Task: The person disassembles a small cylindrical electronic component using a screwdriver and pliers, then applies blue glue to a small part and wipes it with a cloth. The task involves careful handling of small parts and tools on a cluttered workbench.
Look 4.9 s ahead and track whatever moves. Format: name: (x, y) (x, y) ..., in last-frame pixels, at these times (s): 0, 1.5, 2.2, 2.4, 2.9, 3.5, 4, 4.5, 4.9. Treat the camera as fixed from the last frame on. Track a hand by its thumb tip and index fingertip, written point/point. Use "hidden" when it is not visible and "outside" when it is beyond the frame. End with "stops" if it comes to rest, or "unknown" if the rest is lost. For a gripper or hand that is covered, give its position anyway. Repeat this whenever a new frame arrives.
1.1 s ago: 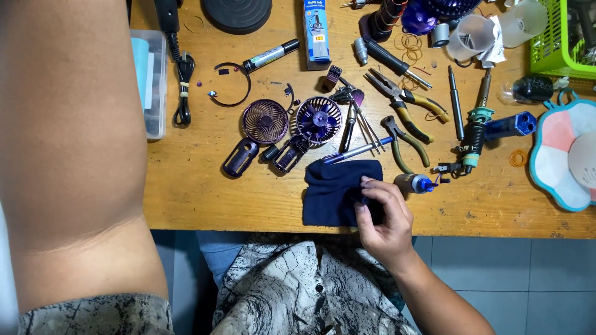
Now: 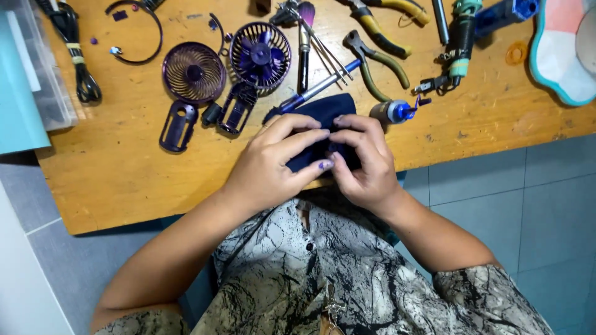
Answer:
grey squeeze bottle with blue nozzle: (391, 113) (378, 134) (382, 146) (383, 148) (382, 152) (377, 156) (369, 153) (348, 118) (354, 106)
small dark cylindrical part: (330, 149) (328, 148) (328, 147) (327, 147) (328, 146) (329, 143) (327, 140) (313, 118) (314, 113)
left hand: (327, 162)/(327, 131) (321, 152)/(326, 138) (321, 150)/(326, 137) (321, 150)/(326, 138) (321, 150)/(327, 137) (322, 149)/(330, 134) (321, 149)/(327, 135) (318, 128)/(314, 112) (310, 128)/(314, 112)
right hand: (333, 152)/(333, 136) (367, 137)/(387, 118) (382, 144)/(390, 129) (380, 148)/(386, 131) (392, 149)/(379, 137) (388, 172)/(381, 149) (361, 179)/(367, 131) (340, 145)/(337, 96) (344, 136)/(341, 88)

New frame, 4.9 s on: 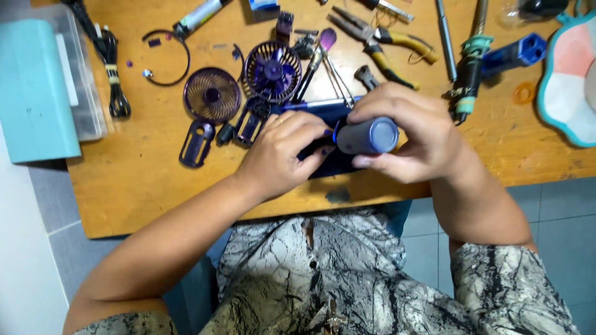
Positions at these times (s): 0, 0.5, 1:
grey squeeze bottle with blue nozzle: (366, 136) (379, 133) (383, 125)
right hand: (355, 162)/(355, 118) (364, 160)/(371, 111) (369, 148)/(375, 104)

